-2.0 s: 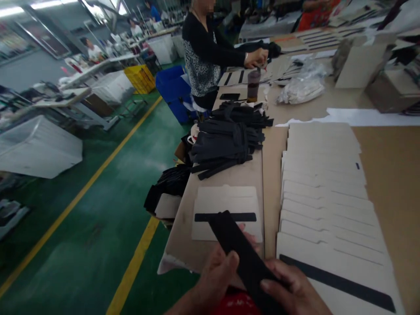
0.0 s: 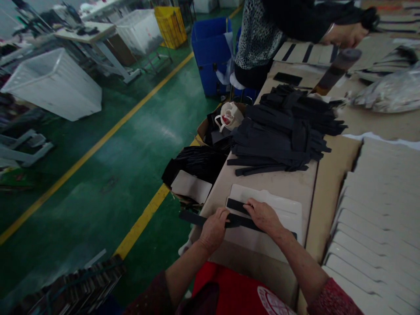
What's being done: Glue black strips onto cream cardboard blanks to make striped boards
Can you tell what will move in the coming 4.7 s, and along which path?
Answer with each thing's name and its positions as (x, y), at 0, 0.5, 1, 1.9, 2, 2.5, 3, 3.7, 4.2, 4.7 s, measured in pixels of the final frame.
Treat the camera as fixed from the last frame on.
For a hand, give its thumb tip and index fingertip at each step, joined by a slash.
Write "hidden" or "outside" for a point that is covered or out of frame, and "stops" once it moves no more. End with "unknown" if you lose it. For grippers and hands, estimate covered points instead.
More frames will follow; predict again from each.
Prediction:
black strip: (207, 220) (207, 222) (208, 222) (206, 218) (207, 218) (208, 219) (215, 217) (205, 219) (264, 233) (279, 213)
left hand: (223, 222)/(230, 214) (222, 223)/(233, 208) (220, 222)/(232, 208) (221, 221)/(232, 207) (220, 221)/(232, 207) (223, 219)/(232, 208) (227, 216)/(239, 204) (226, 213)/(229, 206) (255, 209)/(261, 209) (239, 204)/(242, 200)
right hand: (246, 206)/(246, 209) (246, 205)/(248, 208) (284, 222)/(281, 214) (296, 220)/(301, 218) (296, 220)/(300, 218) (296, 219)/(300, 219) (290, 231)/(275, 211) (305, 235)/(305, 222) (268, 236)/(266, 244) (276, 209)/(271, 207)

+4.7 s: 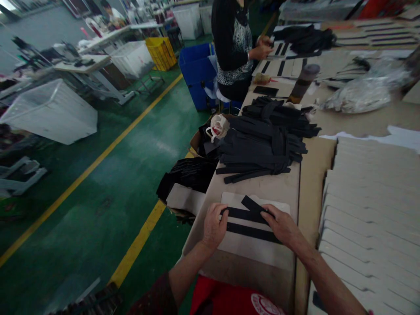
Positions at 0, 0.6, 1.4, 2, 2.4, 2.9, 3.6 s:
black strip: (266, 216) (251, 203) (251, 203) (255, 201) stops
left hand: (227, 211)/(230, 207) (220, 207)/(223, 200) (221, 206)/(226, 197) (220, 205)/(227, 196) (220, 205)/(226, 196) (221, 205)/(228, 197) (240, 215)/(236, 197)
right hand: (262, 212)/(258, 211) (240, 198)/(237, 199) (254, 204)/(253, 197) (288, 207)/(290, 206) (288, 207)/(289, 206) (289, 209)/(281, 206) (279, 216)/(266, 203)

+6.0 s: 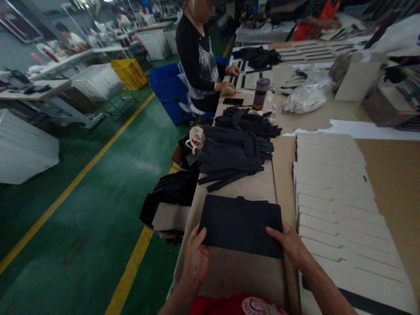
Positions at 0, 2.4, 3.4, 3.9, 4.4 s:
cream cardboard blank with black back: (240, 226) (270, 230) outside hidden hidden
right hand: (266, 228)/(264, 218) (330, 264)/(322, 252) unknown

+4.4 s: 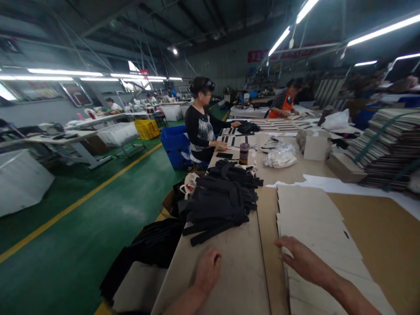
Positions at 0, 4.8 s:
right hand: (283, 254)/(275, 246) outside

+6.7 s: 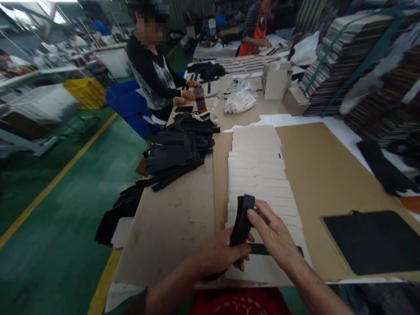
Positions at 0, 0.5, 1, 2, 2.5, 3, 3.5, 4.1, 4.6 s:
bunch of black strips: (239, 234) (231, 211) (237, 269) outside (227, 297) outside (216, 259) (218, 252) (220, 252)
black strip: hidden hidden (375, 302) outside outside (292, 303) (297, 276) (263, 239) (260, 235)
left hand: (252, 246)/(250, 241) (244, 201)/(242, 207) (257, 295)/(241, 281) outside (249, 300)/(245, 293) outside/(229, 314) (224, 262)/(234, 252) (229, 254)/(235, 242) (228, 255)/(234, 241)
right hand: (250, 209)/(243, 202) (235, 197)/(236, 201) outside outside unknown

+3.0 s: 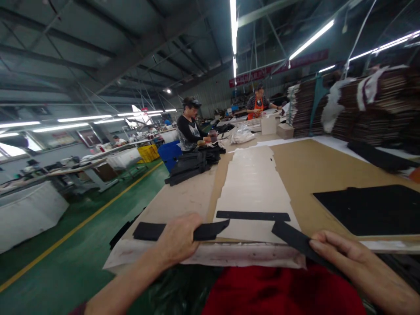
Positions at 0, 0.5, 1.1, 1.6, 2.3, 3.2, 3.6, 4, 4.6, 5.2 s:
bunch of black strips: (180, 231) (203, 219) (208, 221) (210, 223) (210, 223) (198, 218) (198, 219) (199, 218) stops
black strip: (256, 225) (264, 209) (244, 199) stops
left hand: (199, 235)/(200, 237) (210, 223)/(220, 216) (216, 223)/(223, 213) (217, 225)/(223, 213) (212, 226)/(223, 214) (208, 225)/(222, 214) (208, 226)/(222, 213) (209, 225)/(222, 213) (209, 219)/(223, 206) (215, 217)/(226, 206)

